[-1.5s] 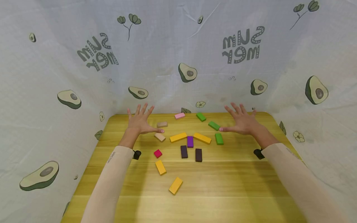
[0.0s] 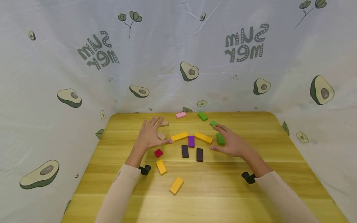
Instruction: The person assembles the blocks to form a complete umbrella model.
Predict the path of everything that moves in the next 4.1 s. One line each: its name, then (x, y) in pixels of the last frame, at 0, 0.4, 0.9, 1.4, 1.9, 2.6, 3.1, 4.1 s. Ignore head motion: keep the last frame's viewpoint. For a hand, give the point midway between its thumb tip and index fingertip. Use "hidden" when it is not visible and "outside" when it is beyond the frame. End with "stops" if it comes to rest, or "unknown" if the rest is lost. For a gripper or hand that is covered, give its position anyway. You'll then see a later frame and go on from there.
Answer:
dark brown block: (200, 155) (200, 155) (200, 155) (200, 154) (199, 157) (193, 167) (191, 171) (191, 172)
left hand: (174, 129) (177, 136) (181, 147) (182, 151) (184, 154) (185, 157) (186, 157) (196, 173)
right hand: (219, 137) (213, 146) (205, 155) (206, 157) (205, 160) (199, 170) (197, 174) (198, 175)

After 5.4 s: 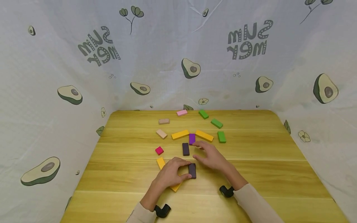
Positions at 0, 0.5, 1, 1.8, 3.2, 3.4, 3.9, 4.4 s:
dark brown block: (186, 149) (186, 149) (186, 148) (190, 150) (192, 156) stops

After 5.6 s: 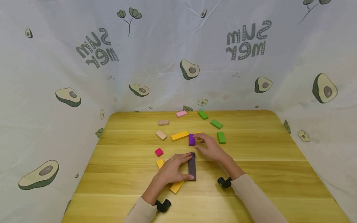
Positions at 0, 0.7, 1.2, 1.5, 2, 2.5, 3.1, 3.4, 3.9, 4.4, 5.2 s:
right hand: (201, 143) (198, 140) (198, 142) (198, 143) (199, 146) (199, 145) (199, 145) (198, 145) (198, 145) (200, 143) (208, 135)

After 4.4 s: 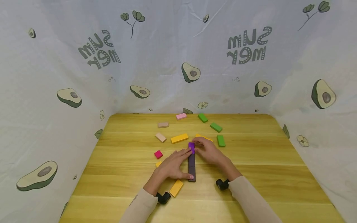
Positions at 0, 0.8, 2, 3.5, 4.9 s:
right hand: (200, 145) (208, 138) (204, 139) (203, 141) (199, 152)

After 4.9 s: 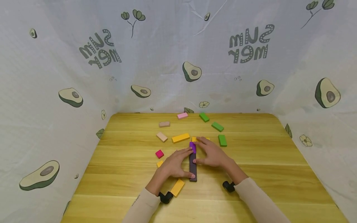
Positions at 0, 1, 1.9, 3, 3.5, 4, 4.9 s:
left hand: (201, 164) (201, 162) (188, 138) (190, 138) (190, 140) (191, 140) (197, 148)

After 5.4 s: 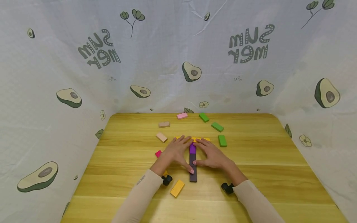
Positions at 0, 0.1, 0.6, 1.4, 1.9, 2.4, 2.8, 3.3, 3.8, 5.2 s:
green block: (223, 141) (223, 141) (223, 141) (223, 141) (223, 141) (222, 140) (222, 141) (219, 138) (214, 138) (213, 137)

